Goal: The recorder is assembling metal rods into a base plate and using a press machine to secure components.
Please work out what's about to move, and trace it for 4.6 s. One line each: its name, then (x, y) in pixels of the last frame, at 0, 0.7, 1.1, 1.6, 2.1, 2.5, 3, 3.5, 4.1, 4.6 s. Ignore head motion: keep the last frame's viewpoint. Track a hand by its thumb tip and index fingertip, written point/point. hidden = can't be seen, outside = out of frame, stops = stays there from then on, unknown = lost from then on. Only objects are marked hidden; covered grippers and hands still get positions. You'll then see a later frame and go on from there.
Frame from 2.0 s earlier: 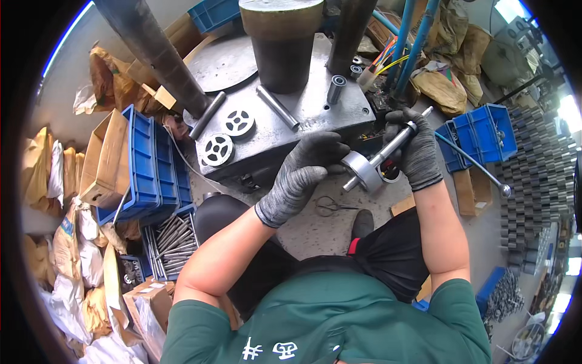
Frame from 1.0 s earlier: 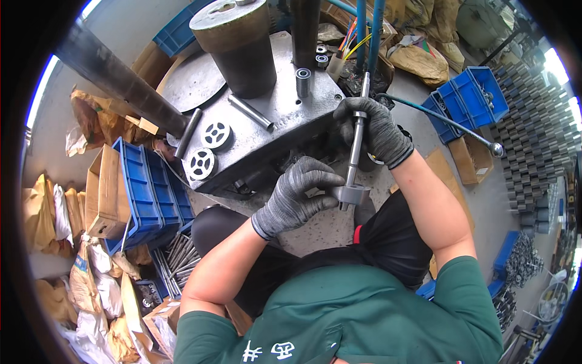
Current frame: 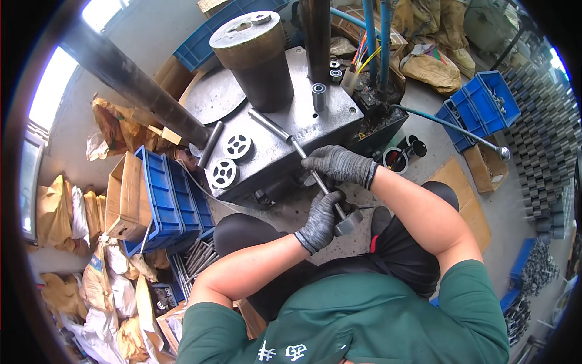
steel shaft with cylindrical rotor: (325, 188) (304, 169) (239, 110) (224, 3) (232, 6) outside stops
long steel sleeve tube: (269, 125) (252, 109) (149, 74) outside outside outside outside outside stops
blue press lever with ball knob: (453, 126) (453, 126) (448, 122) (450, 119) (447, 118) (442, 136) (436, 139) stops
left hand: (340, 194)/(341, 189) (317, 166)/(317, 166) (266, 98)/(268, 95) outside/(239, 1) (249, 8)/(243, 9) outside outside stops
right hand: (303, 164)/(309, 169) (418, 134)/(415, 120) (462, 158)/(460, 137) (455, 154)/(451, 136) (460, 157)/(455, 140) (459, 189)/(456, 180) (460, 190)/(462, 188) (459, 188)/(463, 185) (460, 186)/(465, 183) (463, 183)/(466, 181)

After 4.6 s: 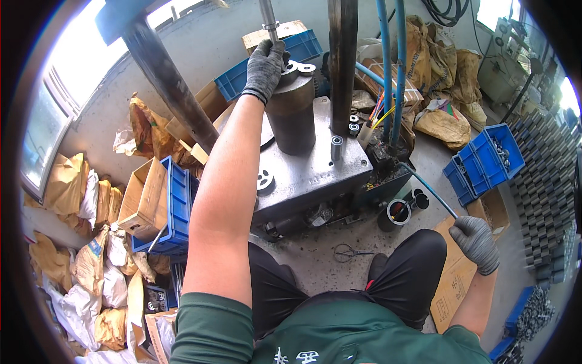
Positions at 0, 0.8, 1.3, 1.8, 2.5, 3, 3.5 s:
long steel sleeve tube: (266, 11) (268, 18) (268, 17) (268, 19) (271, 23) stops
blue press lever with ball knob: (431, 191) (436, 148) (429, 192) (433, 191) (432, 189) (430, 188) (428, 184)
left hand: (282, 41)/(284, 45) (281, 42)/(284, 46) (281, 44)/(283, 47) (270, 39)/(278, 42) (274, 44)/(282, 44) stops
right hand: (453, 231)/(457, 230) (473, 98)/(472, 89) (452, 238)/(451, 235) (454, 235)/(450, 231) (457, 234)/(452, 230) (458, 230)/(451, 225) (459, 221)/(453, 216)

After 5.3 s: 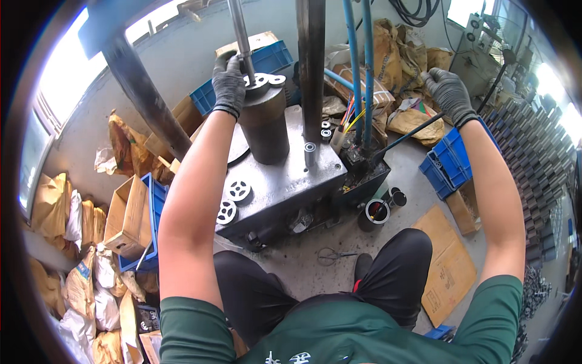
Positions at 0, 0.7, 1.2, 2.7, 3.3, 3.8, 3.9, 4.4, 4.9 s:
steel shaft with cylindrical rotor: (249, 69) (252, 65) (253, 65) (241, 71) (240, 54) (246, 53) (241, 54) (248, 52) (249, 52)
long steel sleeve tube: (239, 25) (242, 19) (244, 22) (205, 40) (180, 29) (194, 20) (189, 25) (199, 17) (203, 13)
blue press lever with ball knob: (412, 133) (426, 177) stops
small ball bearing: (310, 147) (310, 147) (313, 146) (271, 83) (272, 79) stops
left hand: (234, 54)/(237, 52) (252, 42)/(257, 48) (257, 44)/(258, 54) (232, 56)/(237, 58) (207, 37)/(223, 42) (220, 29)/(235, 38) (211, 32)/(227, 39) (220, 28)/(233, 35) (224, 25)/(236, 34)
right hand: (424, 72)/(431, 79) (398, 211)/(395, 196) (318, 155)/(318, 142) (270, 84)/(274, 81) (267, 87)/(273, 77) (269, 86)/(274, 77) (267, 87)/(273, 78) (268, 85)/(276, 78) (268, 86)/(277, 75)

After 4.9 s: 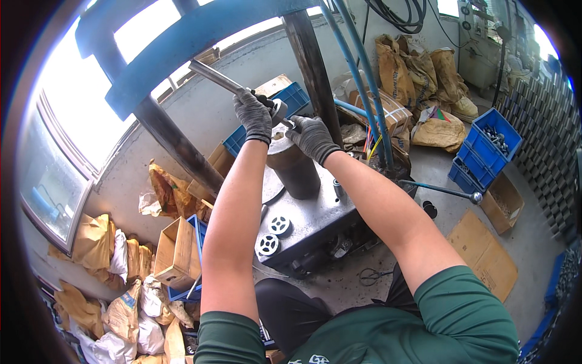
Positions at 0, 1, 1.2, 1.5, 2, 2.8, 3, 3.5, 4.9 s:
steel shaft with cylindrical rotor: (265, 106) (264, 107) (268, 104) (267, 105) (267, 102) (276, 99) (276, 100) (280, 98) (281, 99)
long steel sleeve tube: (216, 77) (214, 80) (217, 75) (217, 77) (220, 69) (245, 49) (242, 50) (256, 47) (262, 62)
blue press lever with ball knob: (439, 188) (439, 188) (424, 184) (431, 180) (418, 146) (424, 160) (427, 170) (420, 185) (433, 201)
left hand: (238, 86)/(249, 91) (238, 88)/(249, 93) (241, 84)/(252, 90) (242, 86)/(252, 91) (244, 81)/(253, 88) (260, 67)/(269, 78) (258, 68)/(267, 79) (269, 64)/(275, 78) (270, 63)/(274, 79)
right hand: (288, 133)/(294, 121) (337, 169)/(330, 159) (445, 185)/(436, 180) (450, 165)/(447, 158) (406, 88)/(413, 86) (424, 113)/(426, 93) (445, 136)/(441, 128) (445, 190)/(440, 185) (459, 240)/(454, 236)

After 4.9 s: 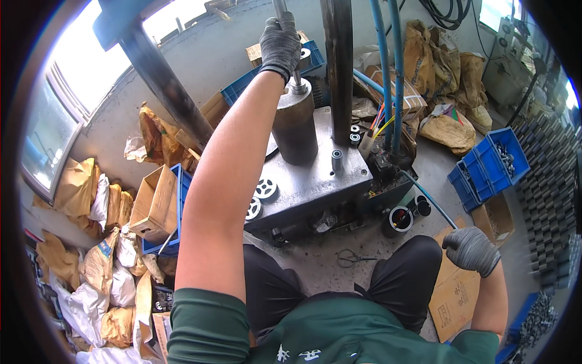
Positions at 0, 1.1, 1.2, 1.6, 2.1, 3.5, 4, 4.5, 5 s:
blue press lever with ball knob: (431, 200) (436, 182) (436, 166) (441, 161) (434, 182) (431, 193) stops
right hand: (451, 250)/(447, 245) (467, 180)/(465, 170) (469, 128)/(470, 108) (475, 121)/(476, 100) (469, 196)/(465, 190) (454, 238)/(449, 231) (452, 246)/(450, 241) (452, 244)/(448, 239) (455, 238)/(448, 232)

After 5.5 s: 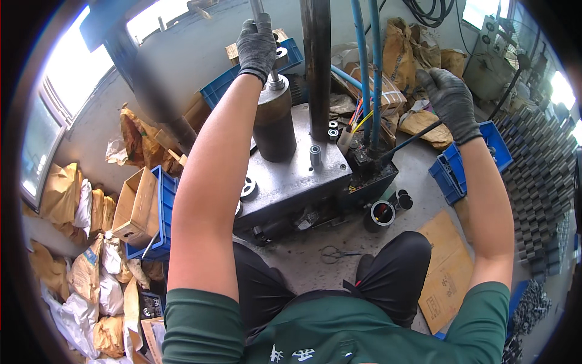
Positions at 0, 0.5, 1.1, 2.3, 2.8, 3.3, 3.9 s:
steel shaft with cylindrical rotor: (270, 51) (273, 126) (309, 208) (412, 224) (489, 307) hidden outside
long steel sleeve tube: (256, 8) (210, 100) (265, 171) (293, 193) (293, 193) hidden hidden
blue press lever with ball knob: (416, 136) (423, 147) (429, 179) stops
small ball bearing: (291, 108) (316, 147) (334, 237) hidden (459, 332) hidden hidden
left hand: (265, 15)/(267, 29) (228, 111)/(267, 112) (289, 182)/(299, 192) (326, 236)/(326, 236) (330, 241)/(331, 240) (330, 244)/(332, 243) (320, 240)/(321, 240)
right hand: (420, 74)/(430, 79) (437, 89)/(443, 82) (382, 226)/(388, 208) (430, 231)/(412, 232) (486, 318)/(485, 309) unknown

